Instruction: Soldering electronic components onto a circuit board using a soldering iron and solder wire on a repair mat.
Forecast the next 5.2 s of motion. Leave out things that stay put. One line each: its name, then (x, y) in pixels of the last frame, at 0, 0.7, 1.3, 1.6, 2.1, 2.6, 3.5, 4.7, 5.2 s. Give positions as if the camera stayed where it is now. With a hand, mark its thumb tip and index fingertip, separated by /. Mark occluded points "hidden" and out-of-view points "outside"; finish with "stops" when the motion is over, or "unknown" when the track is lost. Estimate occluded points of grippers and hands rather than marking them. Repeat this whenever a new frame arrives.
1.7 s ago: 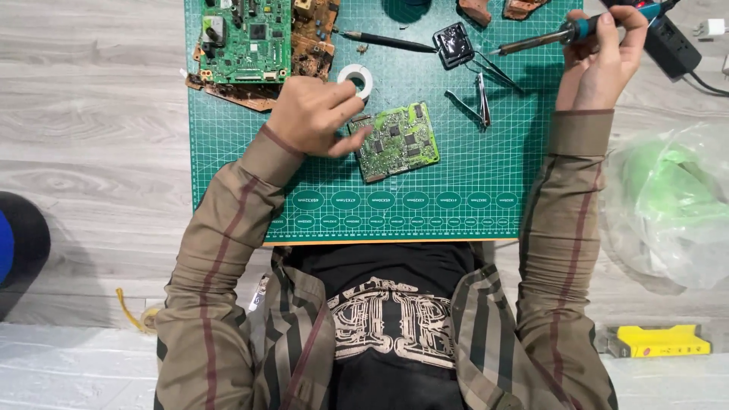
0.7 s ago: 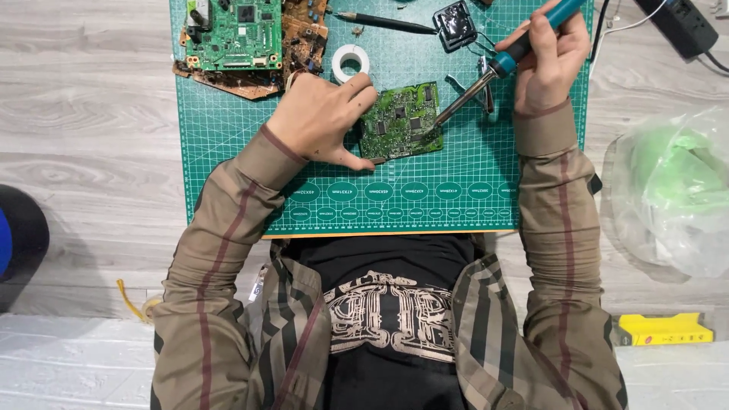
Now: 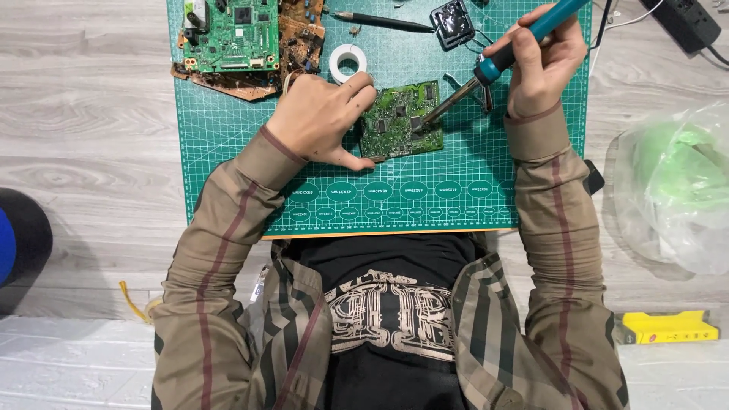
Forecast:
right hand: (517, 29)/(528, 20) (516, 35)/(525, 21) (516, 36)/(527, 23) (516, 37)/(528, 24) (516, 38)/(526, 25) (517, 39)/(527, 27) (508, 43)/(518, 32) stops

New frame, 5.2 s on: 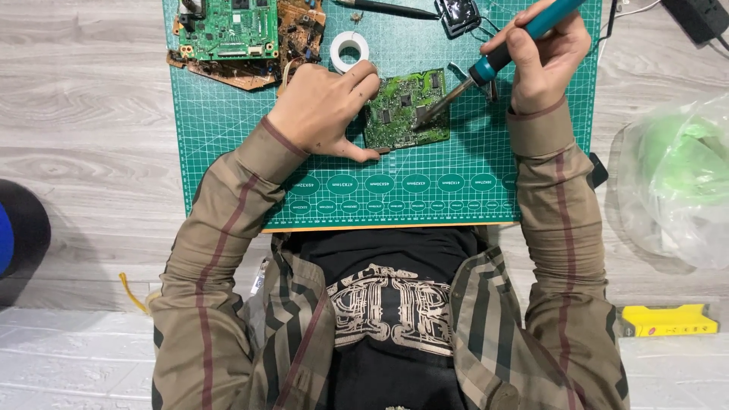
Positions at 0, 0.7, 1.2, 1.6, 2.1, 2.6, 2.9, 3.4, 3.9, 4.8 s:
teal-handled soldering iron: (492, 64) (508, 52) (549, 26) (557, 15) (486, 49) (484, 50) (484, 50) (482, 53) (483, 52) (488, 45)
right hand: (514, 31)/(521, 22) (538, 17)/(549, 8) outside outside (506, 19)/(521, 10) (505, 20)/(518, 10) (503, 21)/(518, 10) (500, 23)/(515, 12) (500, 21)/(515, 11) (510, 14)/(524, 4)

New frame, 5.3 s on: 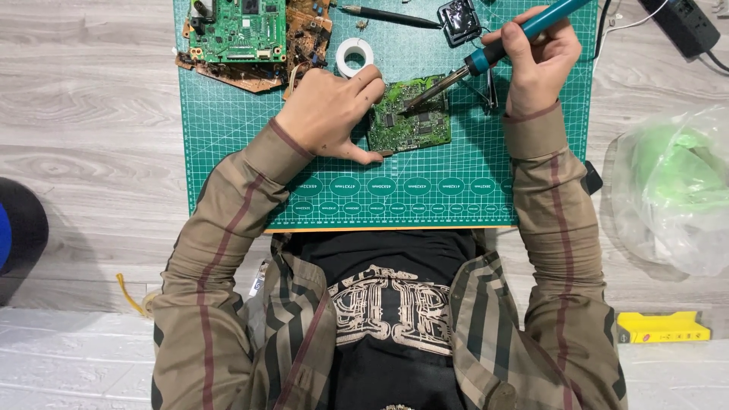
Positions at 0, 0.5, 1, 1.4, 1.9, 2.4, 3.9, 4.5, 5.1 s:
teal-handled soldering iron: (485, 57) (487, 57) (491, 61) (493, 62) (493, 62) (491, 64) (503, 63) (504, 64) (512, 60)
right hand: (507, 29)/(519, 22) (509, 30)/(524, 20) (511, 33)/(526, 23) (512, 33)/(527, 24) (516, 30)/(527, 23) (509, 32)/(522, 25) (527, 29)/(537, 20) (529, 30)/(540, 21) (536, 22)/(546, 18)

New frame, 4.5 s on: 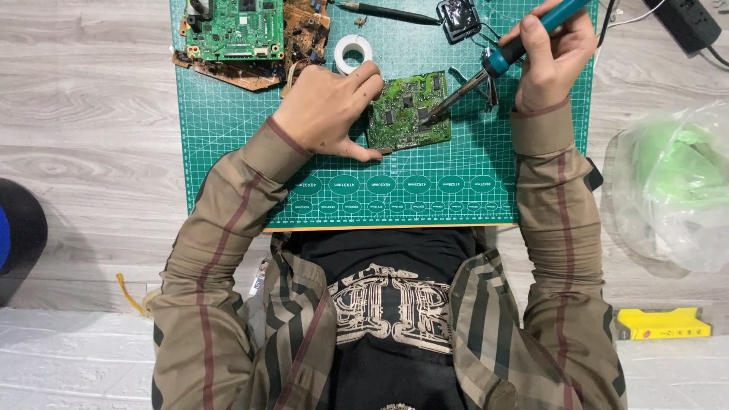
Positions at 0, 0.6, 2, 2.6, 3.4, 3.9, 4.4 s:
right hand: (529, 21)/(540, 12) (536, 13)/(546, 8) (532, 18)/(543, 10) (519, 27)/(530, 18) stops

